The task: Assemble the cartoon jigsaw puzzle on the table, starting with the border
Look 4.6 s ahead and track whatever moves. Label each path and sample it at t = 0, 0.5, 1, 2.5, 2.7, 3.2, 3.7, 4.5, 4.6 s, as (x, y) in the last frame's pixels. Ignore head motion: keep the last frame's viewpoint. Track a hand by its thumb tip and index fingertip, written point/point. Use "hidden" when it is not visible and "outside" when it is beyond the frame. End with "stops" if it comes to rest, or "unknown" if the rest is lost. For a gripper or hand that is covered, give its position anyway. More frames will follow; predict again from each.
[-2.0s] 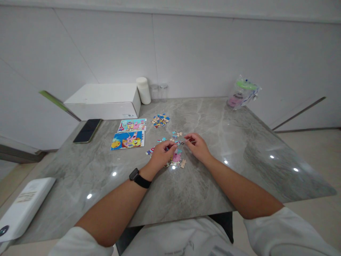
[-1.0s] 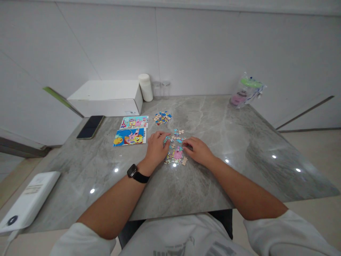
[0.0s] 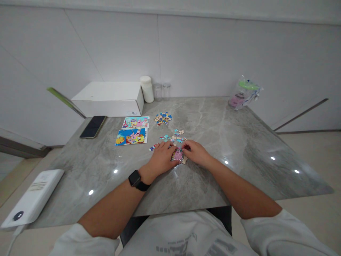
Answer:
left hand: (178, 162)/(178, 151) (180, 161)/(175, 150) (175, 153)/(175, 151) (171, 144)/(173, 140) (174, 148)/(174, 145) (180, 155)/(178, 150) (184, 158)/(181, 151) (172, 144)/(175, 141) (163, 137)/(165, 134)
right hand: (183, 150)/(182, 150) (180, 153)/(179, 150) (183, 145)/(182, 148) (181, 147)/(179, 145) (179, 151)/(177, 146) (182, 153)/(181, 152) (187, 143)/(184, 141) (187, 150)/(184, 149) (185, 151)/(181, 149)

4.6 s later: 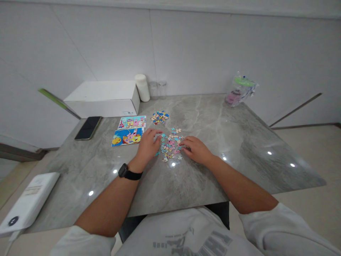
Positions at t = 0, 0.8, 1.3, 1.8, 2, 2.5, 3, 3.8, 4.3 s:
pastel jigsaw puzzle pieces: (170, 146) (167, 142) (165, 143) (165, 143) (164, 143) (165, 144) (164, 146) (164, 146) (164, 151)
left hand: (160, 137)/(162, 134) (162, 157)/(164, 157) (159, 157)/(161, 155) (158, 159)/(161, 155) (157, 158)/(161, 155) (159, 159)/(163, 156) (160, 161)/(160, 159) (161, 160)/(160, 161) (151, 150)/(151, 148)
right hand: (182, 149)/(178, 147) (169, 159)/(164, 156) (166, 159)/(164, 155) (165, 160)/(164, 156) (164, 161)/(164, 159) (166, 161)/(164, 157) (168, 159)/(167, 158) (168, 161)/(167, 158) (163, 145)/(160, 143)

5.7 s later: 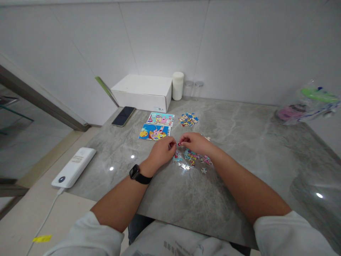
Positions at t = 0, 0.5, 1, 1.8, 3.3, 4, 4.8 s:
pastel jigsaw puzzle pieces: (189, 157) (189, 157) (192, 161) (191, 146) (195, 155) (197, 154) (193, 155)
left hand: (174, 146)/(175, 147) (173, 143)/(172, 143) (188, 156)/(188, 153) (175, 161)/(175, 156) (181, 149)/(183, 147) (183, 150)/(192, 145) (184, 144)/(188, 135)
right hand: (182, 144)/(180, 144) (186, 145)/(183, 144) (191, 153)/(190, 153) (182, 162)/(182, 160) (200, 147)/(197, 145) (204, 141)/(199, 141) (207, 159)/(200, 147)

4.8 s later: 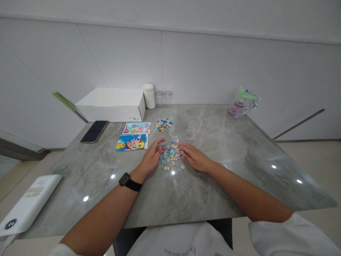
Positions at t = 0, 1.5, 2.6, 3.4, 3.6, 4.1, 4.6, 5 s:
pastel jigsaw puzzle pieces: (172, 155) (188, 149) (190, 133) (185, 129) stops
left hand: (161, 147)/(165, 139) (192, 152)/(188, 138) (186, 125)/(187, 120) (141, 135)/(144, 132) (143, 136)/(145, 133) (125, 133)/(124, 128) (149, 141)/(152, 141) (167, 159)/(158, 165)
right hand: (184, 156)/(176, 147) (186, 159)/(185, 138) (191, 126)/(191, 120) (193, 135)/(193, 123) (199, 157)/(200, 136) (190, 140)/(192, 127) (189, 123)/(186, 117) (171, 155)/(173, 161)

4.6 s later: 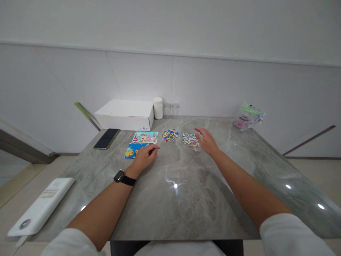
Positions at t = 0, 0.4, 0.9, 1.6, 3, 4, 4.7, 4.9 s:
light turquoise cartoon picture card: (145, 137) (145, 137) (145, 137) (145, 137) (145, 137) (142, 137) (141, 119) (148, 111)
deep blue cartoon picture card: (139, 150) (139, 150) (139, 150) (139, 150) (139, 150) (141, 150) (141, 148) (142, 144)
left hand: (157, 150)/(159, 150) (174, 168)/(164, 175) (176, 174)/(171, 177) (181, 168)/(171, 174) (171, 160)/(166, 162) (140, 158)/(142, 156) (140, 154)/(142, 152) (141, 149)/(143, 148)
right hand: (195, 134)/(193, 129) (178, 165)/(179, 171) (180, 168)/(181, 175) (182, 162)/(185, 170) (181, 162)/(181, 166) (146, 142)/(149, 138) (152, 123)/(152, 123) (162, 114)/(160, 114)

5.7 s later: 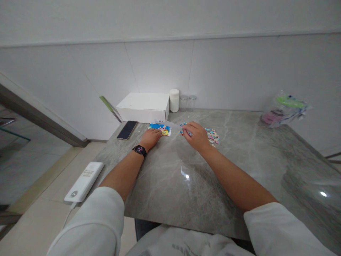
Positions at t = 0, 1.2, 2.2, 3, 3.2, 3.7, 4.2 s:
pastel jigsaw puzzle pieces: (212, 136) (212, 136) (212, 136) (212, 136) (212, 136) (207, 138) (205, 140)
light turquoise cartoon picture card: (170, 125) (156, 145) stops
left hand: (161, 135)/(162, 134) (152, 151)/(148, 139) (151, 148)/(148, 140) (148, 146)/(148, 139) (151, 141)/(151, 135) (199, 160)/(199, 160) (198, 160)/(198, 159)
right hand: (184, 130)/(180, 128) (169, 153)/(167, 148) (169, 150)/(167, 147) (172, 147)/(168, 143) (184, 134)/(180, 130) (200, 134)/(199, 127) (202, 142)/(198, 134)

